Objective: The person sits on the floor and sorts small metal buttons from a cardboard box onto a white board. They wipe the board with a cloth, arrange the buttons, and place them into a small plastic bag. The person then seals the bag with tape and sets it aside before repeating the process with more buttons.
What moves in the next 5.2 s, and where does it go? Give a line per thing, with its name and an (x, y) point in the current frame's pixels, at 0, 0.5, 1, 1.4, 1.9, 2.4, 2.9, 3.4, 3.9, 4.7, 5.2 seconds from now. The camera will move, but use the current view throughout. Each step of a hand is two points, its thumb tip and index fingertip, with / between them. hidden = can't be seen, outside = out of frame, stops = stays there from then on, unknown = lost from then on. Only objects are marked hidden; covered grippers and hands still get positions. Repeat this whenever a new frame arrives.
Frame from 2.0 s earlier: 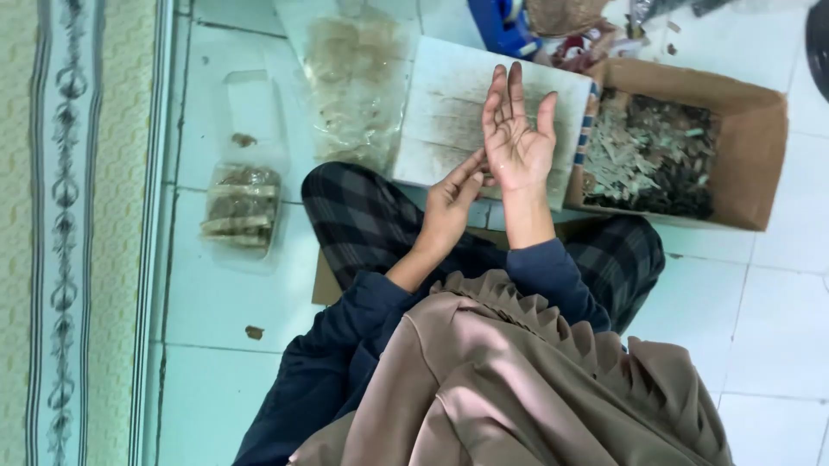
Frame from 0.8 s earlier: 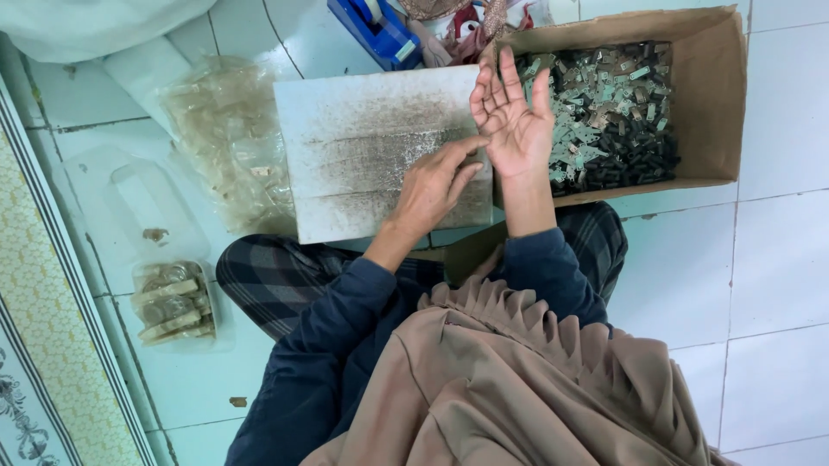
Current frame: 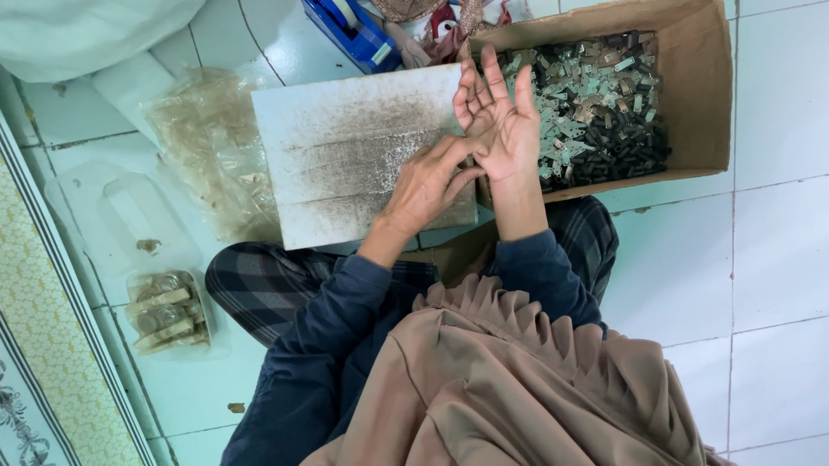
brown patterned cloth: (408, 8) (408, 8) (408, 8) (408, 8) (408, 8) outside outside (441, 178) (403, 219) (386, 212) (374, 195)
left hand: (481, 170)/(480, 155) (479, 169)/(475, 163) (481, 143)/(483, 124) (502, 129)/(503, 121) (473, 58)/(467, 58) (492, 41)/(462, 17) (436, 58)/(439, 47) (422, 155)/(467, 150) (409, 215)/(417, 203) (367, 190)/(379, 186) (386, 205)/(386, 196)
right hand: (527, 70)/(483, 51) (526, 74)/(485, 55) (569, 65)/(541, 42) (571, 55)/(542, 31) (651, 70)/(644, 55) outside outside (521, 211)/(462, 186) (408, 217)/(391, 194) (381, 252)/(367, 232) (401, 233)/(370, 215)

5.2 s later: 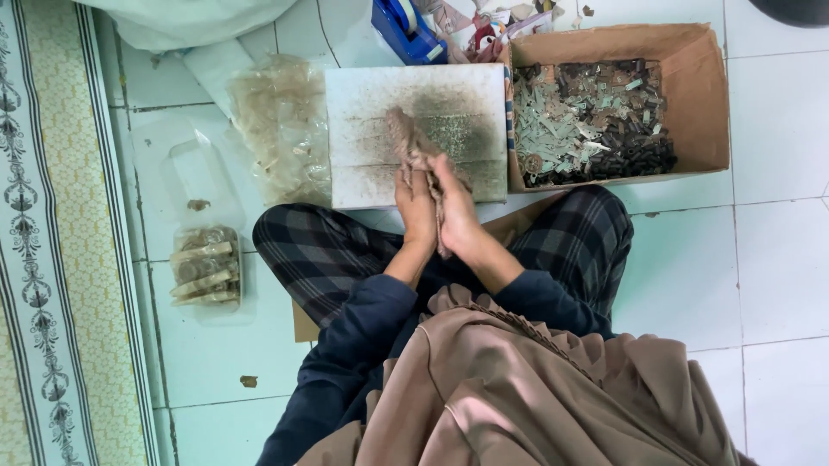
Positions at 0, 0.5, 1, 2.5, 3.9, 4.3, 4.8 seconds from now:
brown patterned cloth: (414, 149) (403, 174) (439, 125) (475, 6) stops
round silver metal button: hidden hidden hidden hidden hidden (458, 100) (422, 92)
round copper-tinted metal button: hidden hidden hidden hidden (561, 139) (505, 94) (451, 92)
left hand: (422, 162)/(421, 160) (356, 153)/(343, 151) (464, 155)/(453, 144) (482, 183)/(494, 170) (541, 142)/(552, 123) (468, 104)/(468, 91) (416, 95)/(415, 80)
right hand: (442, 167)/(411, 161) (405, 190)/(390, 182) (461, 129)/(458, 129) (597, 122)/(593, 113) (569, 138)/(568, 135) (514, 94)/(515, 91) (455, 96)/(460, 89)

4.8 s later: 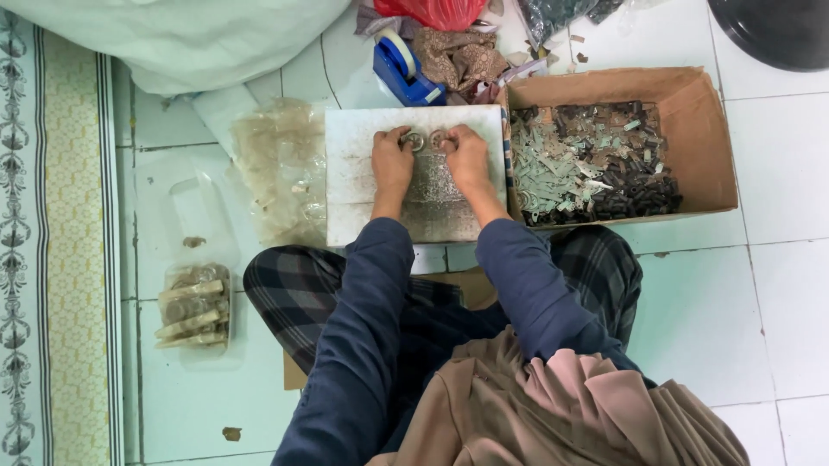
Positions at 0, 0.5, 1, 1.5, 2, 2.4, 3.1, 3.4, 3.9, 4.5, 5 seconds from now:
round silver metal button: (413, 140) (433, 134) (409, 136) stops
round silver metal button: hidden hidden hidden hidden hidden (529, 169) (413, 158) (415, 158) (405, 150) stops
round silver metal button: hidden hidden hidden hidden hidden (542, 176) (439, 156) (439, 158) (427, 149) stops
left hand: (406, 143)/(405, 129) (438, 132)/(438, 116) (515, 192)/(518, 194) (516, 187)/(515, 192) (536, 182)/(538, 174) (541, 176)/(540, 169) (409, 154)/(403, 154) (411, 156)/(402, 145) (522, 170)/(525, 169) (506, 178)/(503, 179) (506, 190)/(509, 190)
right hand: (442, 144)/(447, 138) (475, 136)/(474, 130) (538, 191)/(534, 187) (552, 194)/(540, 184) (546, 181)/(549, 172) (544, 178)/(547, 169) (442, 154)/(445, 147) (440, 153)/(451, 144) (547, 165)/(545, 160) (533, 174)/(524, 164) (547, 158)/(550, 158)

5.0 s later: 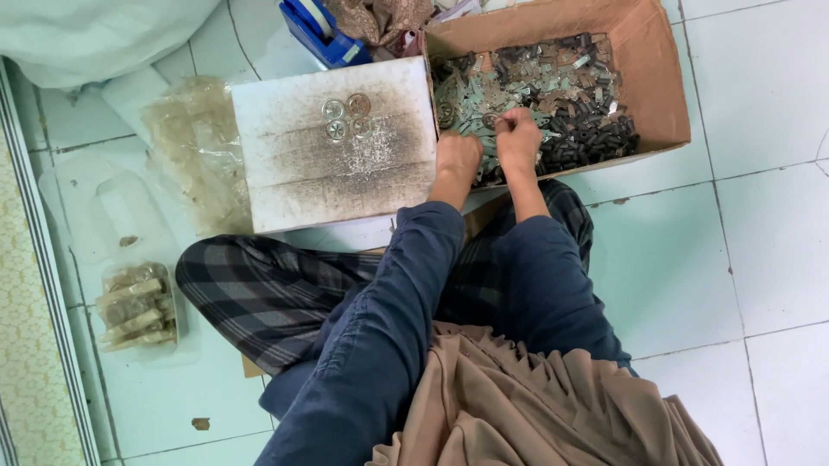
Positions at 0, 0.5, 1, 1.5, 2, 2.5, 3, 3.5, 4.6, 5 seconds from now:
round silver metal button: hidden (455, 133) (348, 148) (350, 151) (347, 136) stops
round silver metal button: (494, 120) (494, 102) (369, 144) (368, 134) stops
round silver metal button: hidden hidden hidden hidden hidden hidden (483, 128) (484, 125) (382, 147) (346, 154)
round silver metal button: hidden hidden hidden hidden hidden hidden (493, 128) (496, 127) (402, 145) (369, 152)
left hand: (463, 157)/(466, 156) (442, 142)/(450, 124) (344, 150)/(338, 139) (356, 144)/(340, 129) (468, 139)/(474, 136) (468, 150)/(468, 156) (480, 135)/(479, 127) (483, 126)/(485, 127) (381, 133)/(378, 119) (467, 134)/(465, 131)
right hand: (501, 117)/(504, 117) (507, 103)/(509, 100) (371, 139)/(373, 134) (384, 129)/(386, 123) (487, 141)/(487, 134) (496, 147)/(486, 140) (491, 132)/(494, 124) (498, 118)/(499, 115) (407, 128)/(410, 118) (483, 142)/(481, 127)

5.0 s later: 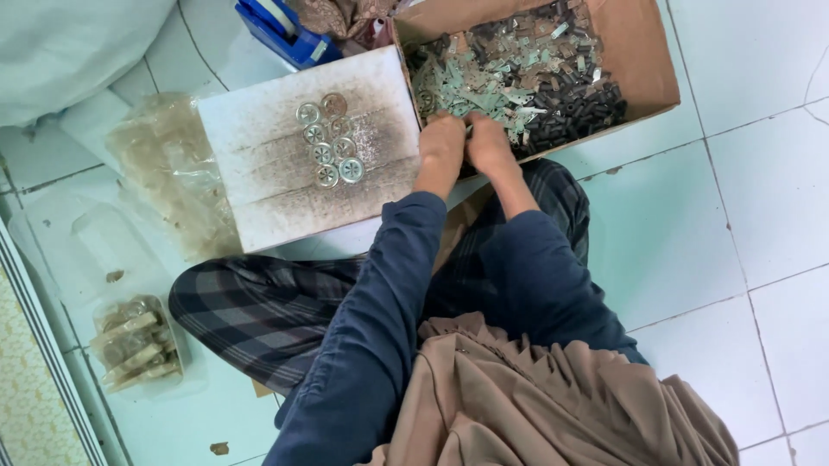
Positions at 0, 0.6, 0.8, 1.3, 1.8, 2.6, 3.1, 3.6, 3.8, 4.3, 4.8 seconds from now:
round silver metal button: hidden hidden hidden hidden (455, 112) (326, 193) stops
round silver metal button: hidden hidden hidden hidden (468, 106) (353, 180) (350, 186) stops
small clear plastic bag: hidden hidden hidden hidden hidden hidden hidden hidden (157, 206) (114, 236) (98, 248)
left hand: (449, 130)/(446, 127) (443, 124)/(444, 127) (448, 129)/(453, 140) (451, 135)/(454, 136) (445, 123)/(452, 101) (330, 193)/(317, 179) (208, 216)/(208, 206) (152, 227)/(128, 227) (154, 223)/(131, 222) (93, 253)/(96, 241) outside
right hand: (466, 138)/(462, 122) (465, 138)/(457, 125) (466, 136)/(458, 122) (471, 136)/(464, 118) (470, 109)/(472, 91) (354, 180)/(347, 163) (232, 202)/(218, 198) (197, 212)/(192, 206) (195, 214)/(196, 208) (200, 218)/(206, 216) (156, 182)/(153, 179)

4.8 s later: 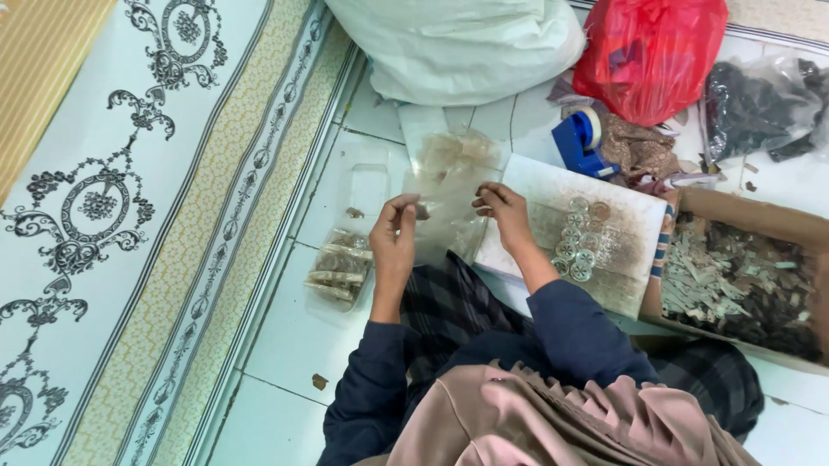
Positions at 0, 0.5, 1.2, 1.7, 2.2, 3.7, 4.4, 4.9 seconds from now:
round silver metal button: (579, 205) (579, 205) (579, 205) (579, 205) (579, 205) (579, 205) (580, 210) (613, 198)
round copper-tinted metal button: (600, 211) (600, 211) (600, 211) (600, 211) (592, 216) hidden (582, 209) (615, 198)
small clear plastic bag: (447, 211) (536, 255) (564, 247) (546, 279) (568, 236) (558, 227) (580, 228) (561, 226)
left hand: (407, 206)/(417, 197) (508, 234)/(518, 228) (560, 231)/(549, 205) (544, 262)/(550, 235) (548, 236)/(554, 201) (530, 223)/(537, 202) (556, 226)/(572, 199) (545, 224)/(558, 201)
right hand: (484, 193)/(478, 188) (566, 251)/(561, 234) (590, 256)/(592, 251) (573, 262)/(569, 262) (587, 222)/(604, 212) (578, 215)/(575, 199) (592, 217)/(577, 202) (620, 202)/(626, 190)

